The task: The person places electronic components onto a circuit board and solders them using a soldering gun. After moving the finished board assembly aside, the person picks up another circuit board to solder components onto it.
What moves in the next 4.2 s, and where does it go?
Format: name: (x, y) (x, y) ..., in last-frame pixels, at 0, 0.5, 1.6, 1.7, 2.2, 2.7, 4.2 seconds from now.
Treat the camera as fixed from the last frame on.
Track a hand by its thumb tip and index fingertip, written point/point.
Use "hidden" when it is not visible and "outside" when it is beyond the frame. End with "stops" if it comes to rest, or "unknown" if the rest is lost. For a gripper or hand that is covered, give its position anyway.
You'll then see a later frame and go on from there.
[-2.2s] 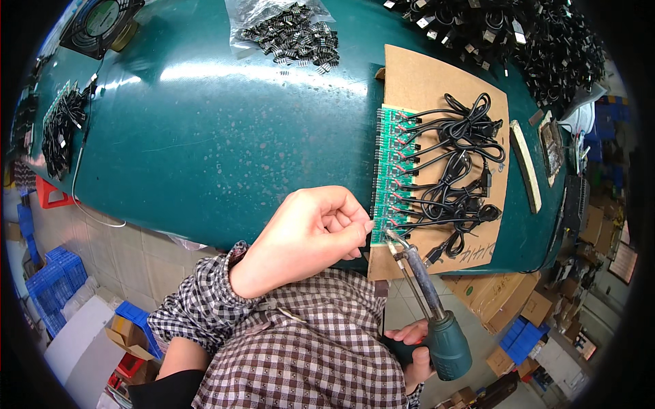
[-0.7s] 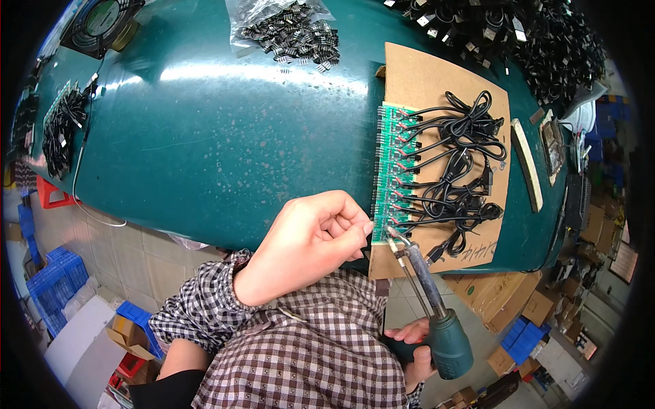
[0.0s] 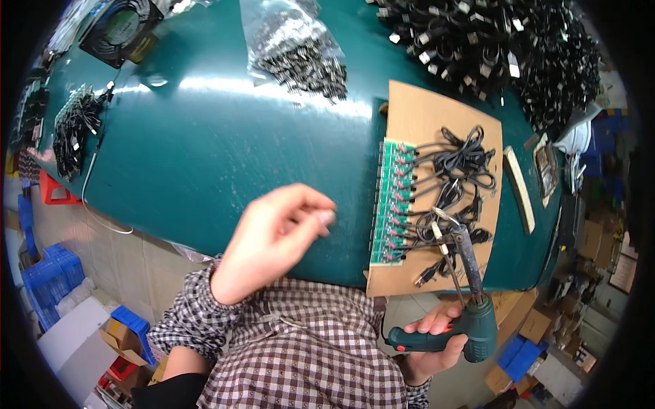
green soldering gun: (477, 315) (485, 285) (474, 289) (474, 295) (473, 291) (461, 297) (455, 327)
small black pin connector: hidden hidden (416, 288) (416, 293) (414, 293) (401, 294) (371, 259)
left hand: (325, 215)/(326, 210) (333, 108)/(325, 102) (399, 285)/(403, 280) (401, 289)/(404, 287) (400, 286)/(400, 290) (388, 302)/(393, 295) (365, 259)/(354, 262)
right hand: (464, 339)/(448, 310) (477, 311)/(460, 282) (413, 291)/(440, 277) (409, 298)/(438, 283) (399, 305)/(439, 281) (395, 299)/(420, 291) (419, 343)/(433, 320)

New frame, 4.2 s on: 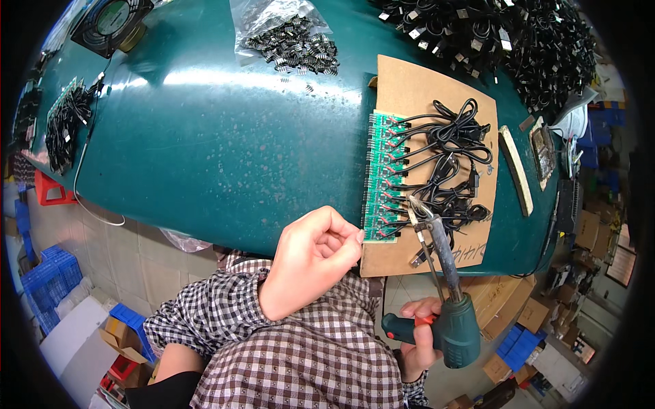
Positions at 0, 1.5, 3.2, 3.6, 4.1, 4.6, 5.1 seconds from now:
green soldering gun: (456, 310) (431, 323) (429, 330) (437, 330) (502, 302) (529, 274) (534, 242)
green circuit board with coiled black cables: (410, 177) (410, 177) (410, 177) (410, 177) (410, 177) (407, 184) (441, 182)
right hand: (418, 328)/(433, 303) (411, 347)/(399, 336) (408, 350)/(399, 337) (419, 351)/(408, 334) (500, 317)/(485, 293) (536, 271)/(529, 257) (539, 244)/(533, 227)

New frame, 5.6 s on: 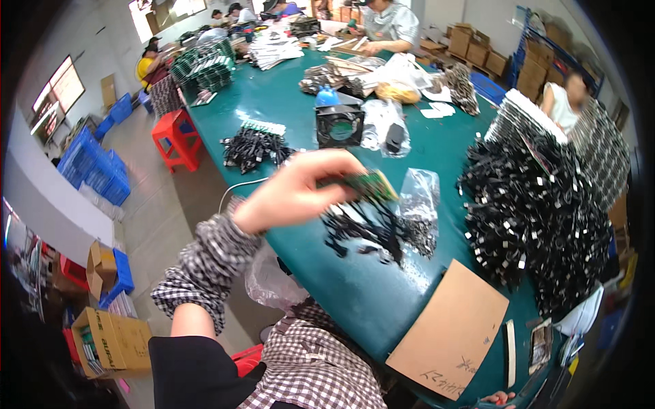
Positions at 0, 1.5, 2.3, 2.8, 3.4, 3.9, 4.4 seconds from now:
green soldering gun: (530, 390) hidden hidden (508, 407) stops
green circuit board with coiled black cables: (366, 208) (204, 138) (261, 133) stops
green circuit board with thick bundle of black cables: (534, 164) (534, 164) (534, 164) (534, 164) (561, 162) (574, 176) (580, 187)
left hand: (352, 194)/(363, 181) (187, 127)/(188, 130) (279, 122)/(266, 99) (289, 129)/(286, 110) (576, 156)/(560, 129) (573, 168)/(571, 159) (600, 171)/(586, 172)
right hand: (517, 404)/(518, 392) (522, 396)/(521, 385) (517, 402)/(515, 392) outside/(512, 398) outside/(506, 397) stops

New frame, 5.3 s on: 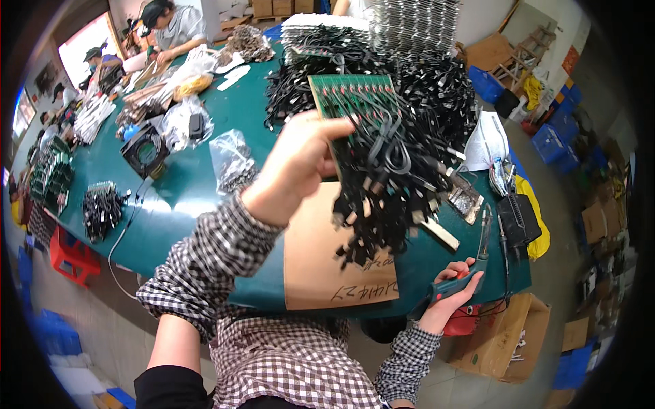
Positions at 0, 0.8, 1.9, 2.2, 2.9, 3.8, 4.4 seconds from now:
green soldering gun: (477, 270) (479, 268) (557, 251) (583, 242) (360, 233) (326, 235) (340, 247)
green circuit board with thick bundle of black cables: (370, 143) (318, 233) (310, 236) (305, 230) stops
small black pin connector: hidden hidden hidden hidden hidden (287, 251) (277, 216)
left hand: (352, 121)/(359, 122) (282, 246)/(283, 244) (290, 248)/(288, 247) (239, 235)/(240, 223) (254, 215)/(260, 211) (274, 253)/(277, 247) (272, 215)/(276, 222)

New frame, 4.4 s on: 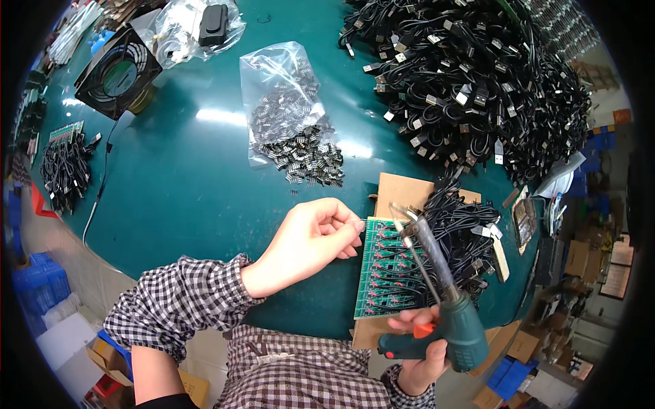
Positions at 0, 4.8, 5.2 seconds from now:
green soldering gun: (457, 313) (436, 316) (436, 315)
right hand: (444, 342)/(435, 304) (416, 336)/(423, 310) (415, 336)/(422, 310)

